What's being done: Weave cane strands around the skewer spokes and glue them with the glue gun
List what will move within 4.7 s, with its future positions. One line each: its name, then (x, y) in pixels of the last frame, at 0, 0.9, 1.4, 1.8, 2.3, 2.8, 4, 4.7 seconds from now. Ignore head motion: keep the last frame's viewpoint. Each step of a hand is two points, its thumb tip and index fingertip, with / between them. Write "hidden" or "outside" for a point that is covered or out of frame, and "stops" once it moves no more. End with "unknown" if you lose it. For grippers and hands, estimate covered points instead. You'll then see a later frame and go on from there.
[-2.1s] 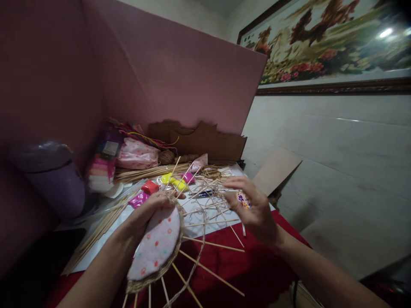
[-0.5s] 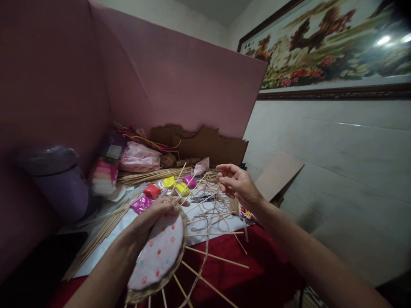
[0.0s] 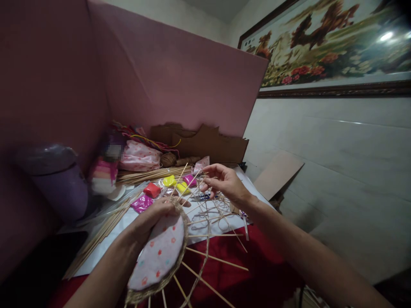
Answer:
right hand: (203, 179)/(204, 173) (198, 177)/(197, 169) (210, 176)/(206, 170) (215, 182)/(211, 181) (211, 185)/(210, 184) (204, 192)/(199, 190) (255, 184)/(258, 192) (253, 205)/(252, 198)

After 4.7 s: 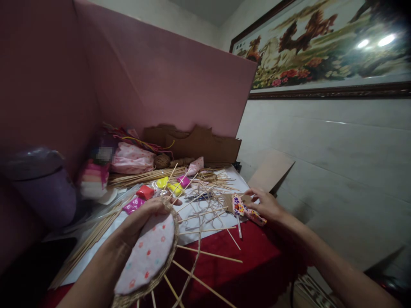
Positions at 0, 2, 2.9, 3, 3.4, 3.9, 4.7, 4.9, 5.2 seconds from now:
round fabric-lined basket base with skewer spokes: (148, 253) (154, 258) stops
floral-patterned glue gun: (245, 209) (220, 204) (216, 202) stops
left hand: (171, 209)/(181, 201) (175, 216)/(183, 208) stops
right hand: (246, 204)/(245, 196) (217, 211)/(234, 231) (214, 208)/(227, 218) (214, 208)/(228, 218) (214, 209)/(229, 220) (213, 209)/(229, 219) (214, 208)/(227, 218) stops

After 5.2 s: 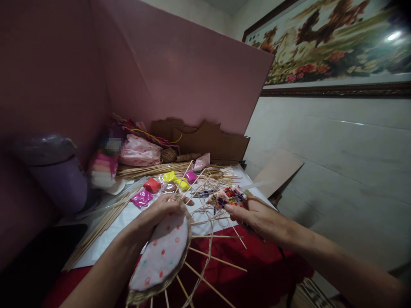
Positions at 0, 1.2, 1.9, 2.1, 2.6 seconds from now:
floral-patterned glue gun: (229, 198) (259, 199) (264, 216) stops
right hand: (227, 204)/(238, 215) (254, 201)/(252, 200) (229, 189)/(220, 195) (221, 189)/(222, 195) (221, 195)/(226, 201)

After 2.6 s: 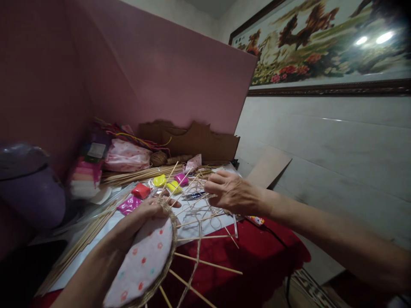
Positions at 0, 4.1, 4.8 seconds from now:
right hand: (210, 198)/(216, 204) (198, 191)/(195, 196) (209, 191)/(202, 190)

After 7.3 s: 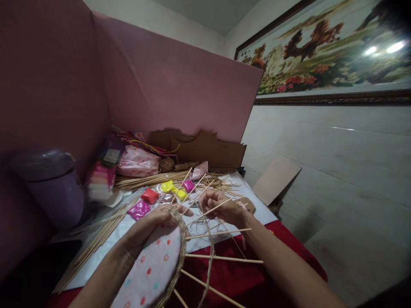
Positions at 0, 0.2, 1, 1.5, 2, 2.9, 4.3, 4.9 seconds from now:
round fabric-lined basket base with skewer spokes: (150, 268) (150, 269) (154, 268) (156, 272) (159, 275) (158, 280) (159, 279) (162, 272)
braided cane strand: (211, 242) (211, 243) (212, 242) (211, 241) (210, 244) (208, 248) (208, 247) (209, 251)
left hand: (176, 223)/(191, 211) (177, 223)/(191, 211) (183, 211)/(190, 208) (179, 217)/(187, 205) (182, 207)/(191, 207) (185, 217)/(193, 213) (185, 216)/(191, 216) (187, 214)/(192, 212)
right hand: (206, 204)/(203, 208) (204, 199)/(206, 207) (193, 203)/(197, 210) (192, 203)/(196, 211) (191, 201)/(194, 207) (186, 199)/(188, 203) (204, 187)/(203, 188) (251, 217)/(248, 211)

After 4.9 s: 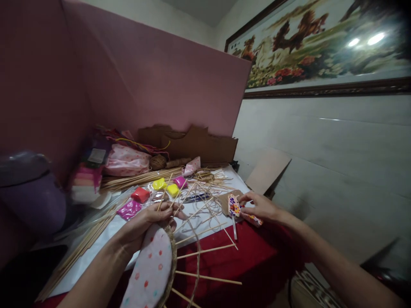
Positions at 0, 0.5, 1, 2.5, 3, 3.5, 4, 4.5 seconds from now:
round fabric-lined basket base with skewer spokes: (151, 269) (153, 267) (152, 268) (148, 279) stops
floral-patterned glue gun: (240, 210) (240, 208) (249, 196) (161, 206) (163, 206) (161, 204) (162, 203) (168, 202)
left hand: (176, 211)/(181, 208) (176, 211)/(181, 209) (176, 212)/(181, 211) (176, 214)/(182, 215) stops
right hand: (242, 208)/(239, 203) (244, 216)/(241, 209) (247, 199)/(245, 197) (191, 209)/(209, 227) (193, 211)/(209, 225) (192, 207)/(210, 225) (194, 208)/(210, 224) (195, 209)/(210, 224)

